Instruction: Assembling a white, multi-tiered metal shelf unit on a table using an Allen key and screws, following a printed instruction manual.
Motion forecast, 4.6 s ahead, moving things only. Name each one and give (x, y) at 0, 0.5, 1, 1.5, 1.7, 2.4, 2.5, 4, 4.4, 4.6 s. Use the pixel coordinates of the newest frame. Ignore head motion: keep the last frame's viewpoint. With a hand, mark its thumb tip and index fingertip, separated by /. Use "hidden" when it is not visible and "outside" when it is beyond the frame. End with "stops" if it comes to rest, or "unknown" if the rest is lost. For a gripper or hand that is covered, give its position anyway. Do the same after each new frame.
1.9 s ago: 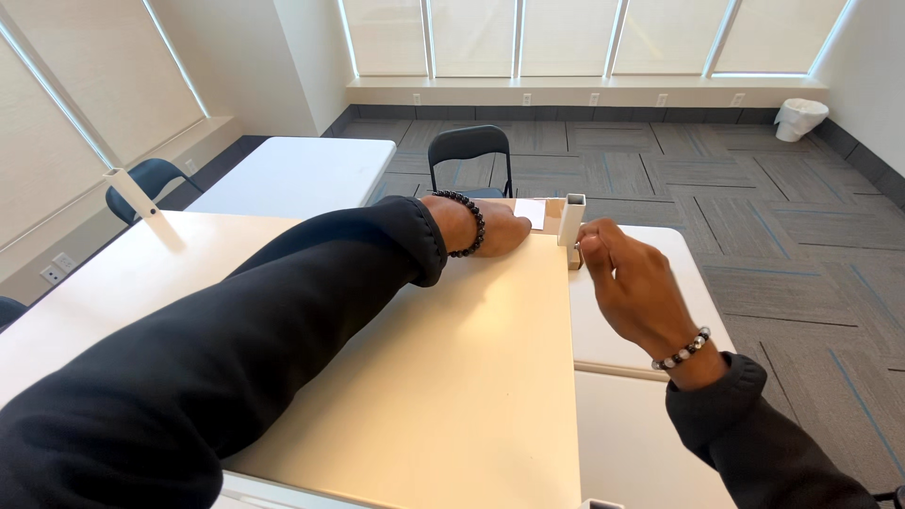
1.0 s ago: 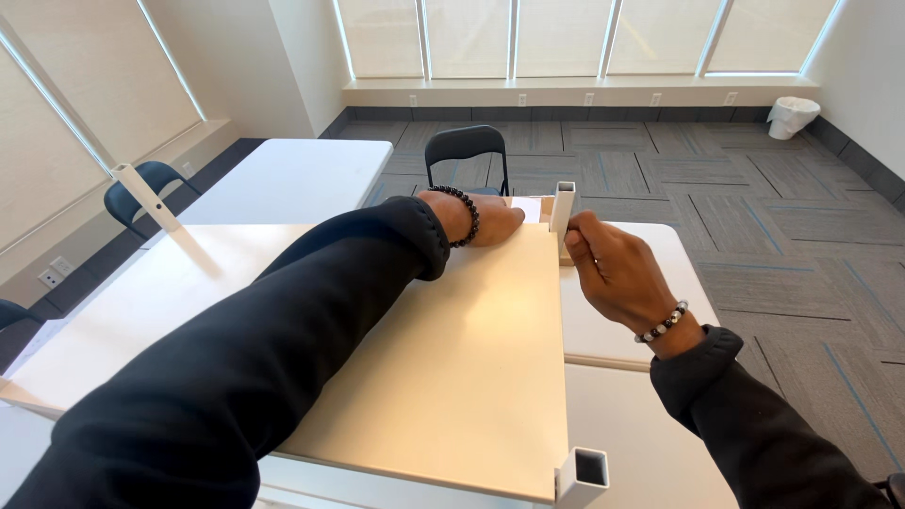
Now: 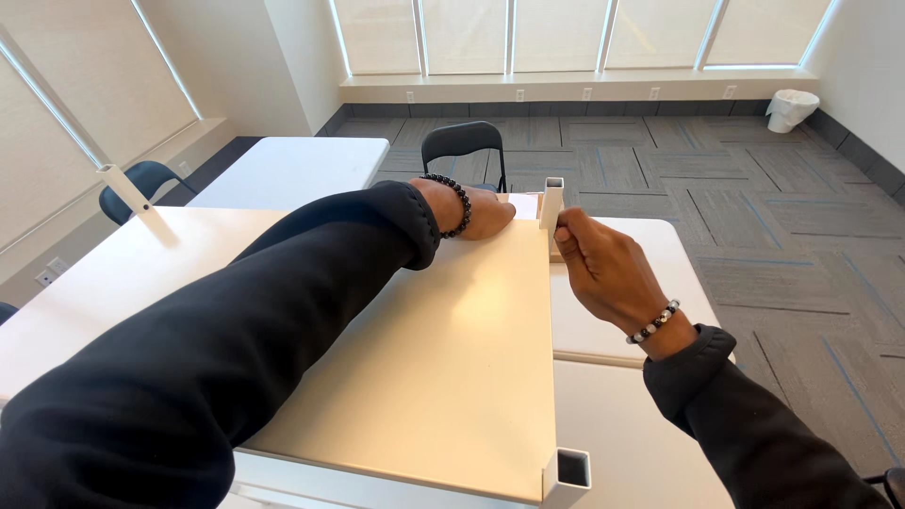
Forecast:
white metal shelf panel: (332, 325) (334, 324) (336, 323) (345, 323) (344, 322) (297, 288) stops
left hand: (519, 207)/(496, 222) (513, 200)/(489, 219) (513, 198)/(489, 222) (519, 201)/(498, 216) (517, 201)/(496, 221) (487, 268)/(487, 241) (468, 332)/(469, 305) outside outside outside
right hand: (567, 224)/(560, 237) (573, 201)/(562, 257) (562, 220)/(561, 239) (560, 213)/(570, 243) (569, 207)/(567, 254) (597, 257)/(591, 315) (619, 303)/(622, 365) outside (27, 450)/(17, 483) (74, 379)/(66, 399)

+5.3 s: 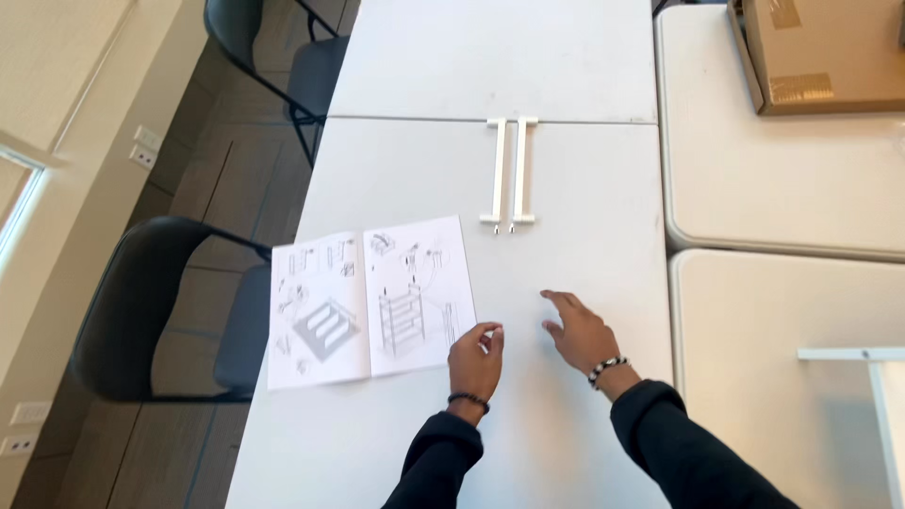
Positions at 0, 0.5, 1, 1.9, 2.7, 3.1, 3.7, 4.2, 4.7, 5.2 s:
small silver screw: (512, 229) hidden hidden outside hidden hidden hidden hidden hidden hidden
left hand: (497, 331)/(501, 329) (518, 236)/(512, 218) (534, 262)/(521, 259) outside unknown
right hand: (548, 325)/(543, 297) (552, 316)/(538, 264) (550, 315)/(538, 262) outside unknown

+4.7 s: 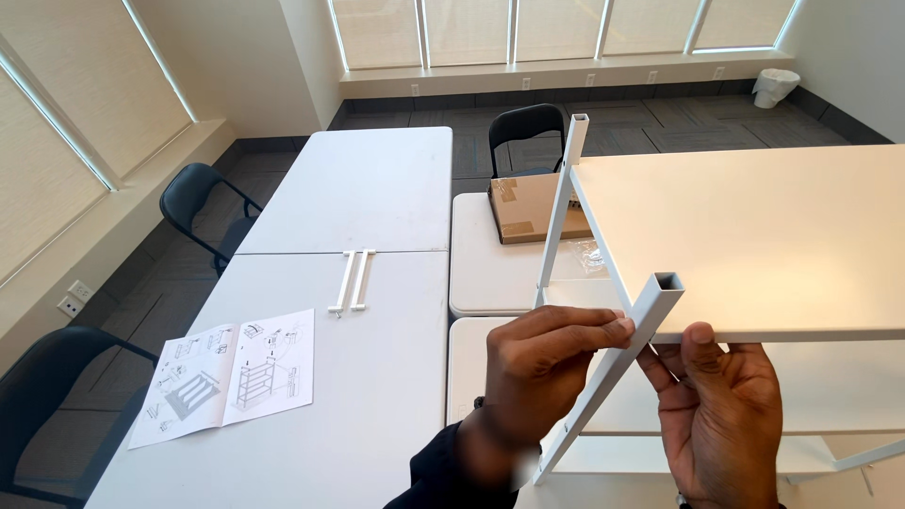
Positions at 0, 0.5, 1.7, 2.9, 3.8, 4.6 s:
white metal shelf panel: (799, 235) (806, 239) (819, 239) (836, 243) stops
left hand: (614, 328)/(626, 330) (611, 338)/(624, 323) (627, 334)/(613, 316) (634, 332)/(625, 324) (632, 334)/(624, 329) (626, 341)/(623, 316)

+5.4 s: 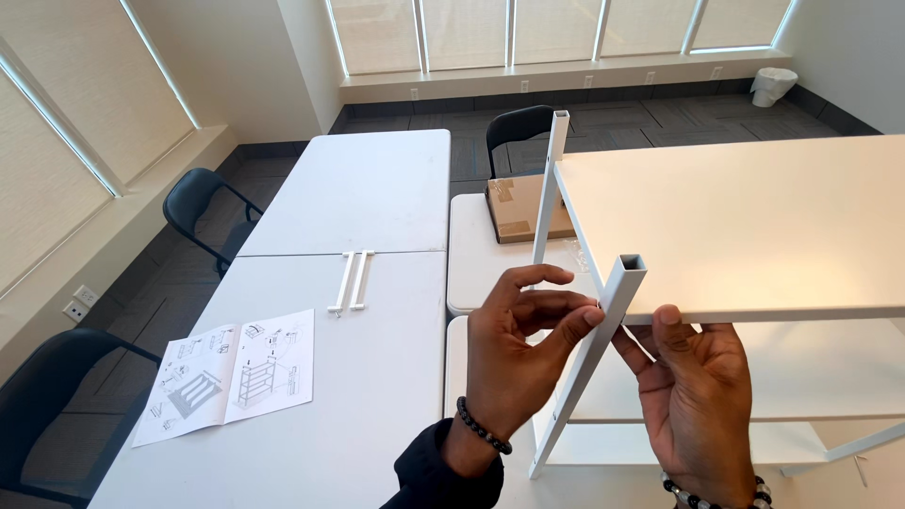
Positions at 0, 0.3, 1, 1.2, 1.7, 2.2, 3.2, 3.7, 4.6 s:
small silver screw: (337, 314) (337, 314) (337, 314) (337, 314) (337, 314) (337, 314) (354, 277) (445, 224) (551, 169)
white metal shelf panel: (785, 219) (785, 221) (590, 197) (590, 197) (590, 197) (590, 197) (590, 197) (590, 197) (662, 205)
left hand: (602, 318)/(570, 279) (598, 319)/(550, 283) (501, 361)/(487, 364) (440, 386)/(433, 390) (323, 350)/(320, 352) (339, 334)/(342, 331) (357, 285)/(360, 280) (445, 218)/(449, 218) (545, 172)/(547, 165)
right hand: (667, 308)/(660, 299) (668, 311)/(665, 306) (576, 456)/(597, 445) (468, 415)/(481, 414) (348, 344)/(355, 343) (345, 326)/(346, 318) (371, 290)/(376, 282) (548, 228)/(573, 224) (580, 191)/(610, 185)

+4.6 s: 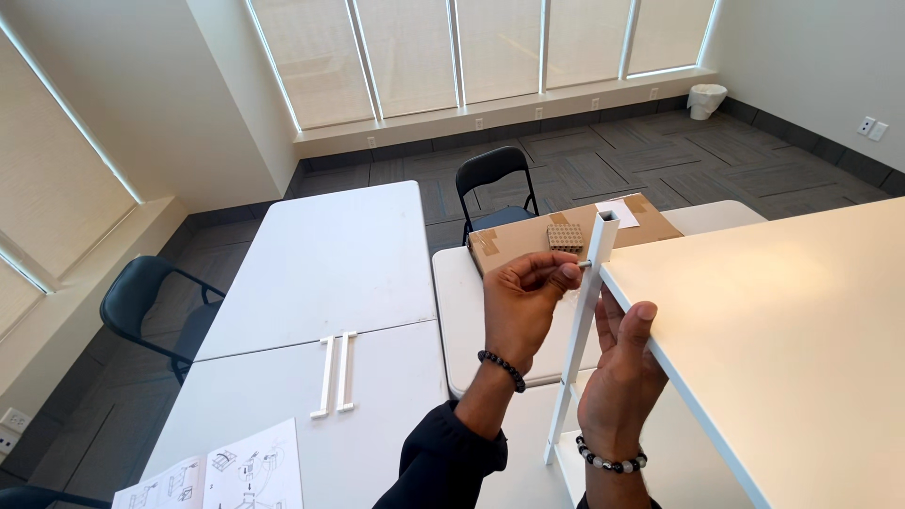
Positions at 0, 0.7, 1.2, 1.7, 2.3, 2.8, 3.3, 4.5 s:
white metal shelf panel: (799, 346) (777, 337) (781, 337) (792, 343) (805, 345) (806, 345) (802, 345) (788, 342)
right hand: (648, 309)/(663, 279) (651, 304)/(633, 277) (649, 304)/(617, 280) (654, 306)/(628, 279) (650, 307)/(632, 281) (649, 308)/(644, 278) (649, 310)/(635, 279) (637, 312)/(654, 277)

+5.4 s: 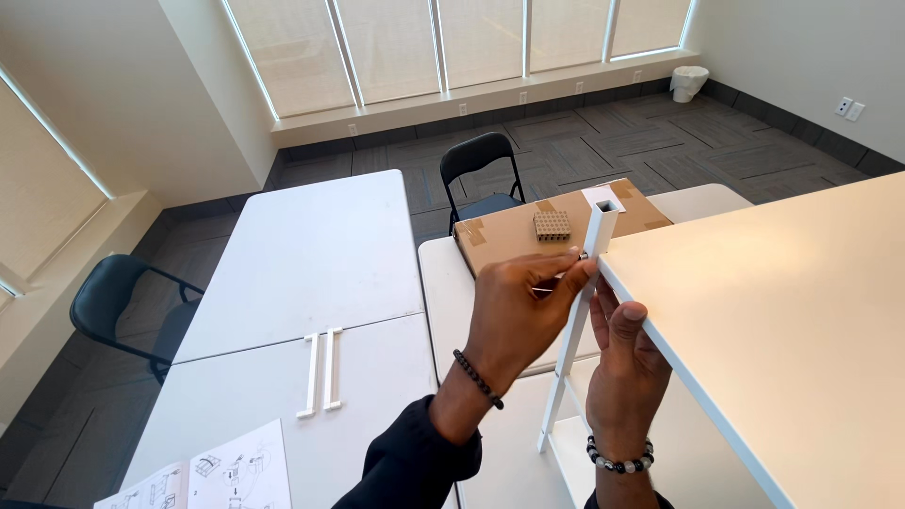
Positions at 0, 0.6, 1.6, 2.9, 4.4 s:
left hand: (593, 272)/(587, 255) (588, 264)/(585, 245) (569, 262)/(575, 258) (584, 258)/(581, 251) (593, 268)/(588, 266)
right hand: (635, 305)/(643, 269) (631, 305)/(613, 270) (629, 308)/(641, 269) (633, 306)/(629, 271) (640, 311)/(641, 270)

